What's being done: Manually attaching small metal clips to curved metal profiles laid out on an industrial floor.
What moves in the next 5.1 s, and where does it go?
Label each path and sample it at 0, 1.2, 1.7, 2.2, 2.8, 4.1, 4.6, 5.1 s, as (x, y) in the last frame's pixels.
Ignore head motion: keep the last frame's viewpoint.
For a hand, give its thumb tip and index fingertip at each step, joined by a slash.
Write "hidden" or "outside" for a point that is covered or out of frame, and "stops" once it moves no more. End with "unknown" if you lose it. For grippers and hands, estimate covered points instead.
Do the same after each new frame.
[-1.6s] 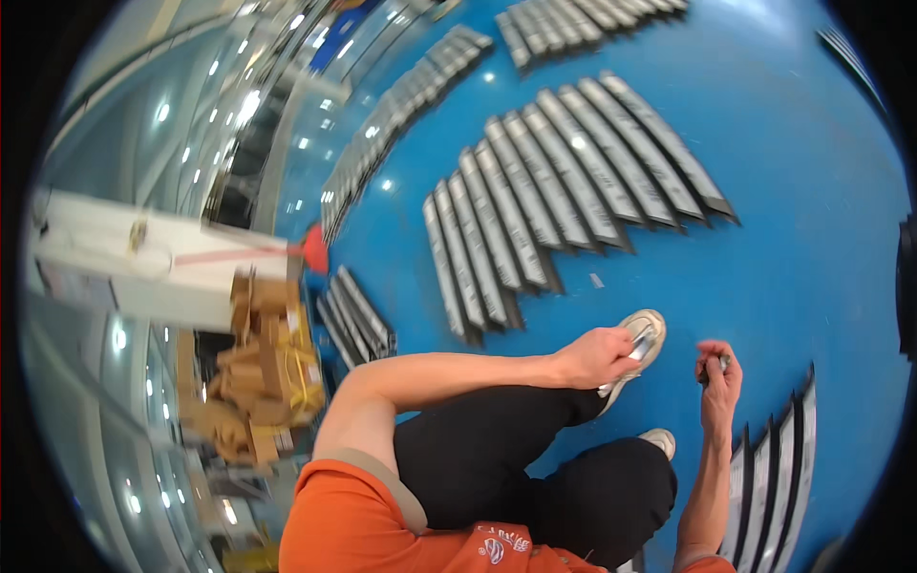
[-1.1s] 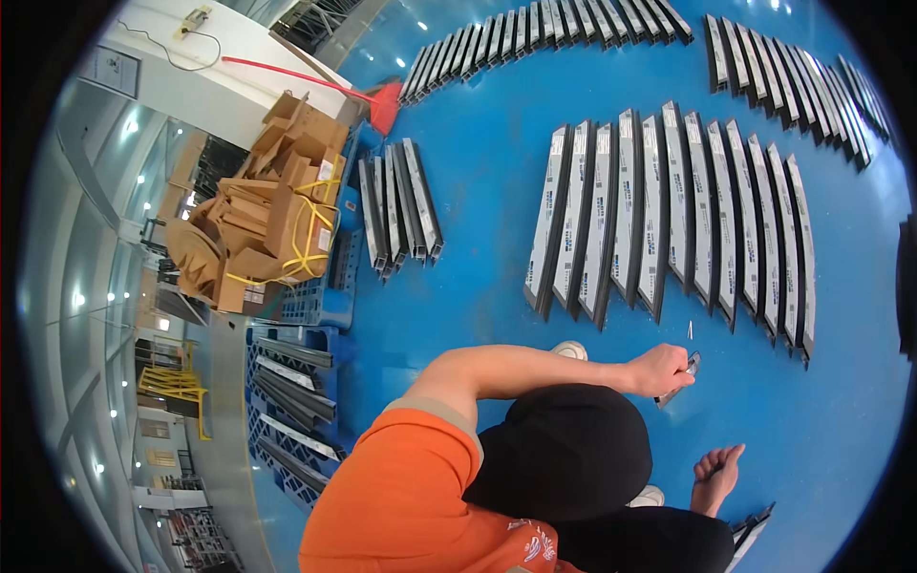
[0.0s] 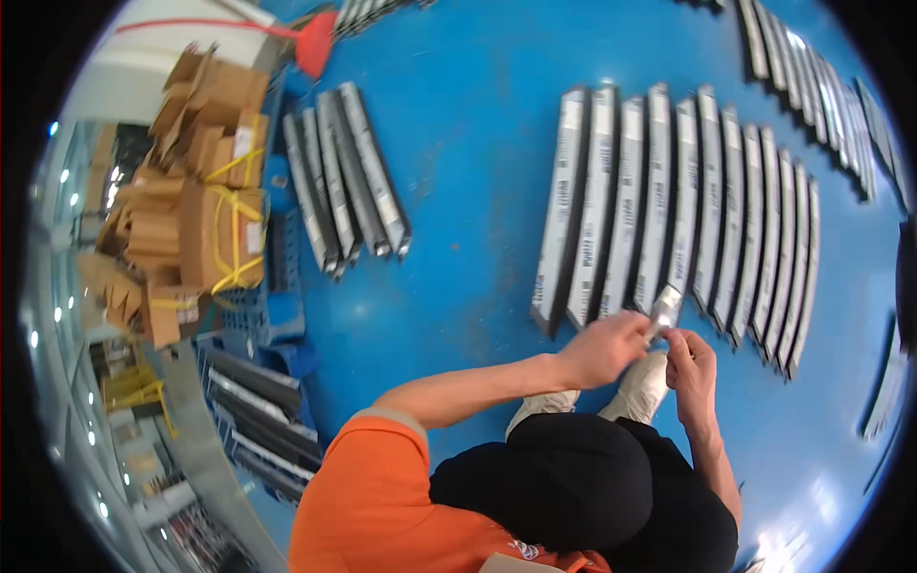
metal stapler-like tool: (662, 314) (579, 305) (601, 302) (591, 294) (584, 298) (389, 268) (382, 229) (368, 251)
black profile with white film: (374, 166) (457, 164) (468, 189) stops
black profile with white film: (354, 173) (429, 162) (432, 189) stops
black profile with white film: (335, 178) (335, 178) (335, 178) (381, 168) (415, 193) stops
black profile with white film: (321, 186) (321, 186) (321, 186) (321, 186) (334, 174) (403, 191) (411, 188) (411, 188)
black profile with white film: (305, 193) (305, 193) (305, 193) (305, 193) (319, 183) (367, 186) (375, 195) (375, 195)
left hand: (638, 350)/(638, 344) (452, 253)/(440, 246) (405, 243)/(389, 229) (409, 250)/(387, 240) (351, 247)/(340, 248) (379, 259)/(366, 259) (358, 279)/(352, 276) (378, 310)/(375, 309)
right hand: (677, 332)/(666, 354) (576, 305)/(583, 322) (598, 301)/(601, 314) (591, 297)/(596, 312) (583, 302)/(593, 317) (389, 292)/(406, 297) (386, 246)/(399, 236) (382, 243)/(381, 244)

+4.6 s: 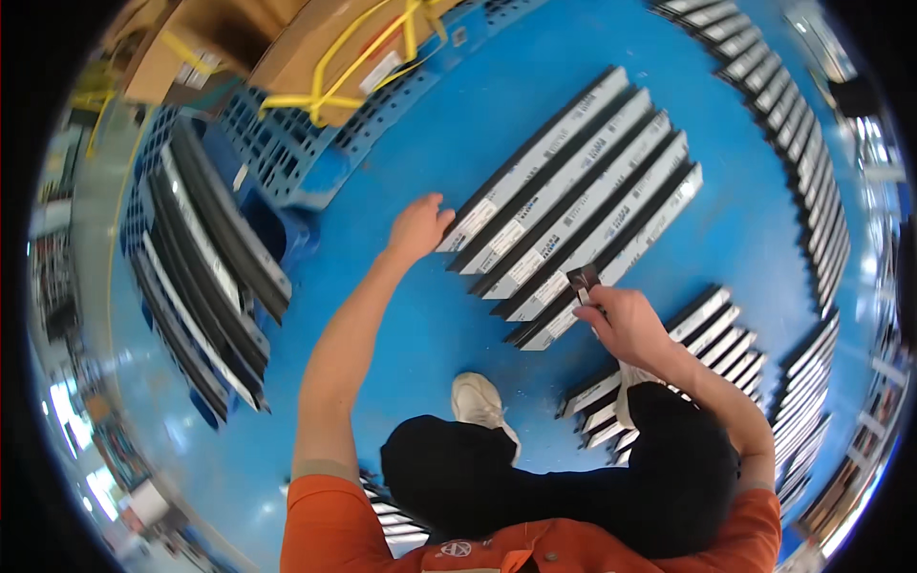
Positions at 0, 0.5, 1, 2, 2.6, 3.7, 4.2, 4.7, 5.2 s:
metal stapler-like tool: (585, 286) (487, 213) (472, 220) (448, 220) (450, 231) (445, 232) (470, 250) stops
left hand: (446, 222)/(437, 206) (441, 273)/(436, 266) (443, 267)/(436, 260) (446, 248)/(444, 242) (438, 247)/(436, 245) (506, 277)/(503, 276) (462, 279)/(460, 273) stops
right hand: (579, 311)/(593, 313) (511, 225)/(506, 222) (475, 230)/(485, 223) (466, 222)/(467, 221) (463, 230)/(473, 225) (461, 230)/(470, 226) (491, 254)/(499, 251) (486, 257)/(495, 254) (483, 258)/(494, 253)

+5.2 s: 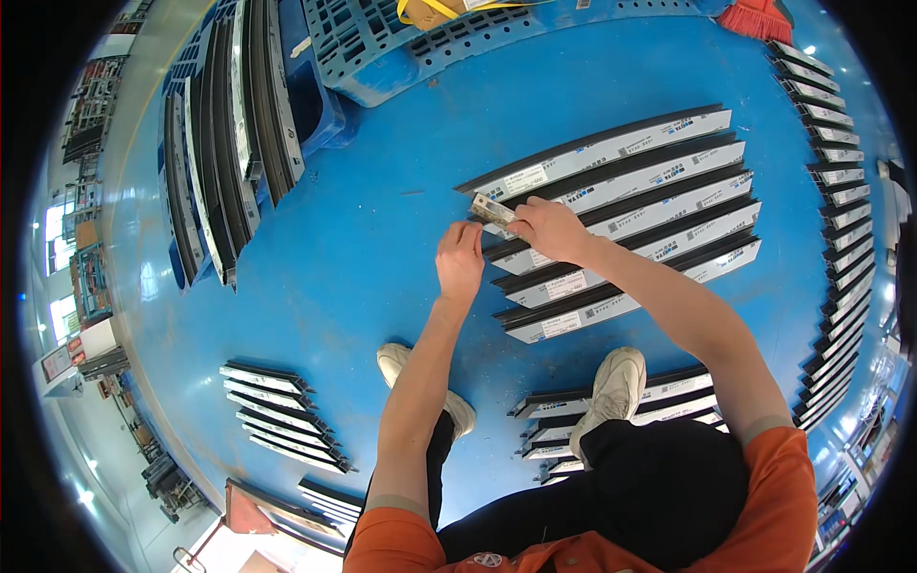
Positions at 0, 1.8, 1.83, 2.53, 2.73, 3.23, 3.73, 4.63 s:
metal stapler-like tool: (496, 212) (494, 214) (494, 214) (493, 214) (494, 214) (496, 233) (491, 219) (492, 217)
left hand: (476, 235)/(479, 226) (479, 234)/(481, 225) (479, 235)/(481, 226) (479, 238)/(479, 229) (480, 236)/(479, 229) (500, 263)/(501, 258) (489, 252)/(484, 245) (484, 236)/(480, 232)

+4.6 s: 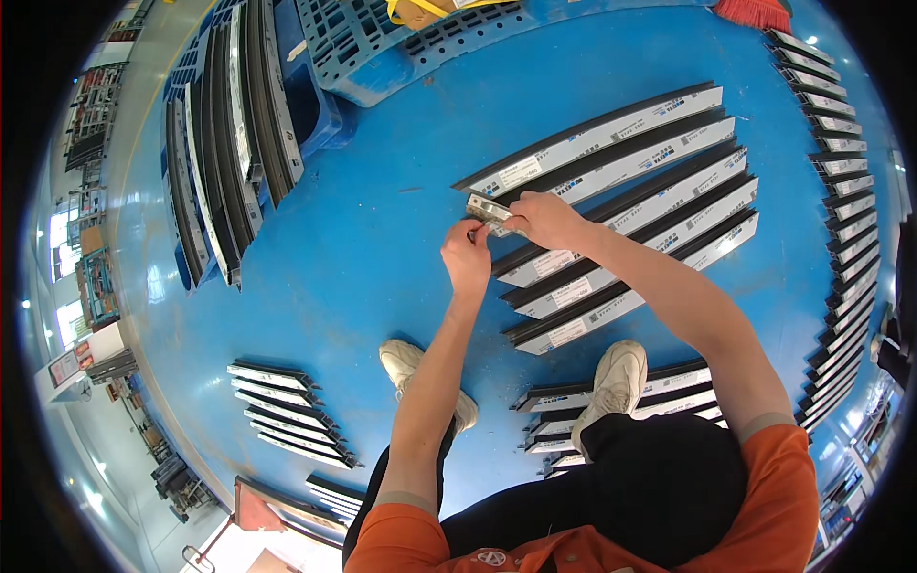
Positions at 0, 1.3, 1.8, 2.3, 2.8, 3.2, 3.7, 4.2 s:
metal stapler-like tool: (490, 212) (503, 233) (494, 240) (493, 238) (498, 240) (517, 275) (535, 278) (529, 261)
left hand: (483, 232)/(479, 227) (481, 261)/(486, 253) (490, 265)/(492, 253) (492, 258)/(490, 250) (520, 302)/(523, 297) (489, 318)/(488, 311) (513, 302)/(516, 292) (505, 285)/(507, 281)
right hand: (509, 224)/(522, 224) (517, 251)/(528, 251) (512, 255)/(523, 255) (511, 252)/(524, 253) (514, 252)/(526, 254) (540, 294)/(548, 293) (548, 290)/(557, 289) (538, 284)/(548, 282)

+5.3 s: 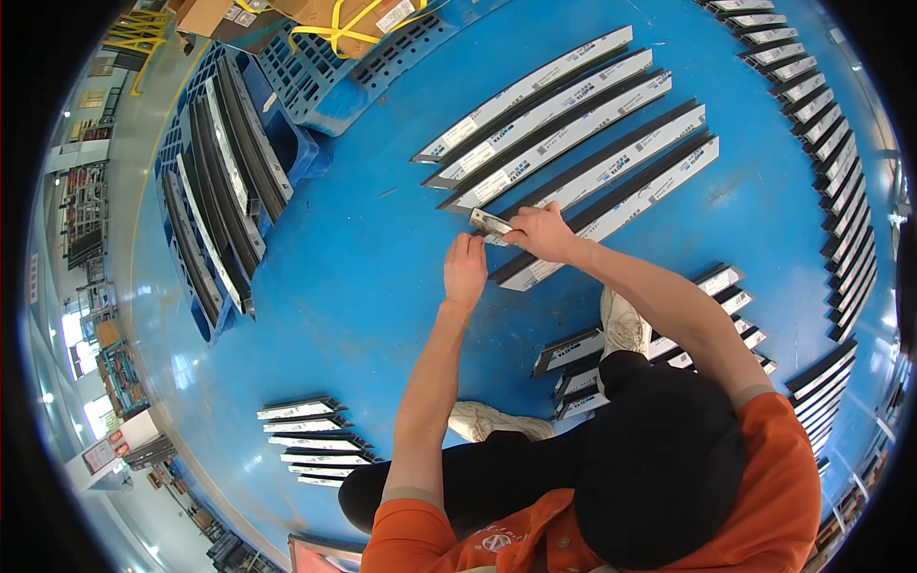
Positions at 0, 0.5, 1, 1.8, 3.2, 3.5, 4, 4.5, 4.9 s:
metal stapler-like tool: (493, 223) (491, 225) (491, 224) (483, 225) (510, 250) (503, 237) (495, 241) stops
left hand: (480, 248)/(481, 241) (486, 250)/(485, 244) (489, 245)/(485, 238) (489, 242)/(478, 236) (497, 279)/(498, 270) (486, 265)/(489, 257) (486, 264)/(487, 257) (484, 268)/(483, 261) (495, 264)/(491, 258)
right hand: (507, 238)/(519, 238) (505, 238)/(517, 238) (505, 235)/(517, 237) (499, 235)/(511, 236) (525, 273)/(533, 274) (515, 255)/(524, 259) (506, 257)/(517, 260) (508, 259)/(517, 261) (514, 258)/(522, 262)

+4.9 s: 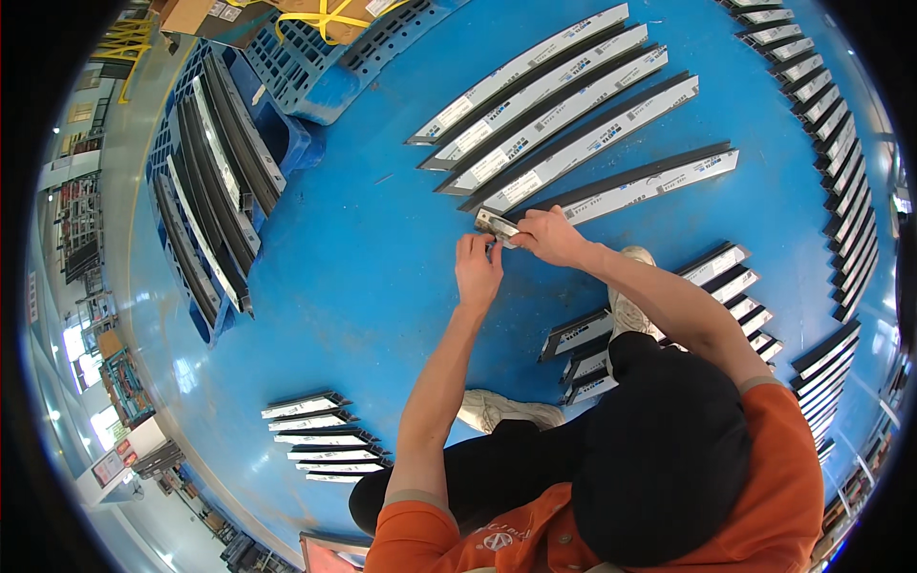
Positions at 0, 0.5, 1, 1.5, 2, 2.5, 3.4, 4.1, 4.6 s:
metal stapler-like tool: (499, 225) (500, 226) (509, 223) (500, 230) (542, 203) (526, 217) (527, 216) (502, 141) (543, 52)
bunch of small metal clips: hidden hidden (487, 270) hidden hidden hidden (597, 228) hidden hidden
black profile with white film: (613, 193) (616, 194) (620, 194) (635, 186) stops
left hand: (497, 246)/(493, 240) (552, 297)/(555, 292) (494, 264)/(492, 262) (476, 256)/(477, 271) (547, 191)/(543, 161) (613, 260)/(623, 227) (515, 225)/(505, 208) (477, 145)/(483, 134) (535, 57)/(530, 57)
right hand: (517, 239)/(525, 243) (516, 237)/(524, 242) (525, 238)/(534, 237) (520, 240)/(528, 234) (542, 184)/(524, 188) (601, 220)/(599, 229) (592, 197)/(579, 201) (632, 201)/(640, 218) (612, 204)/(611, 222)

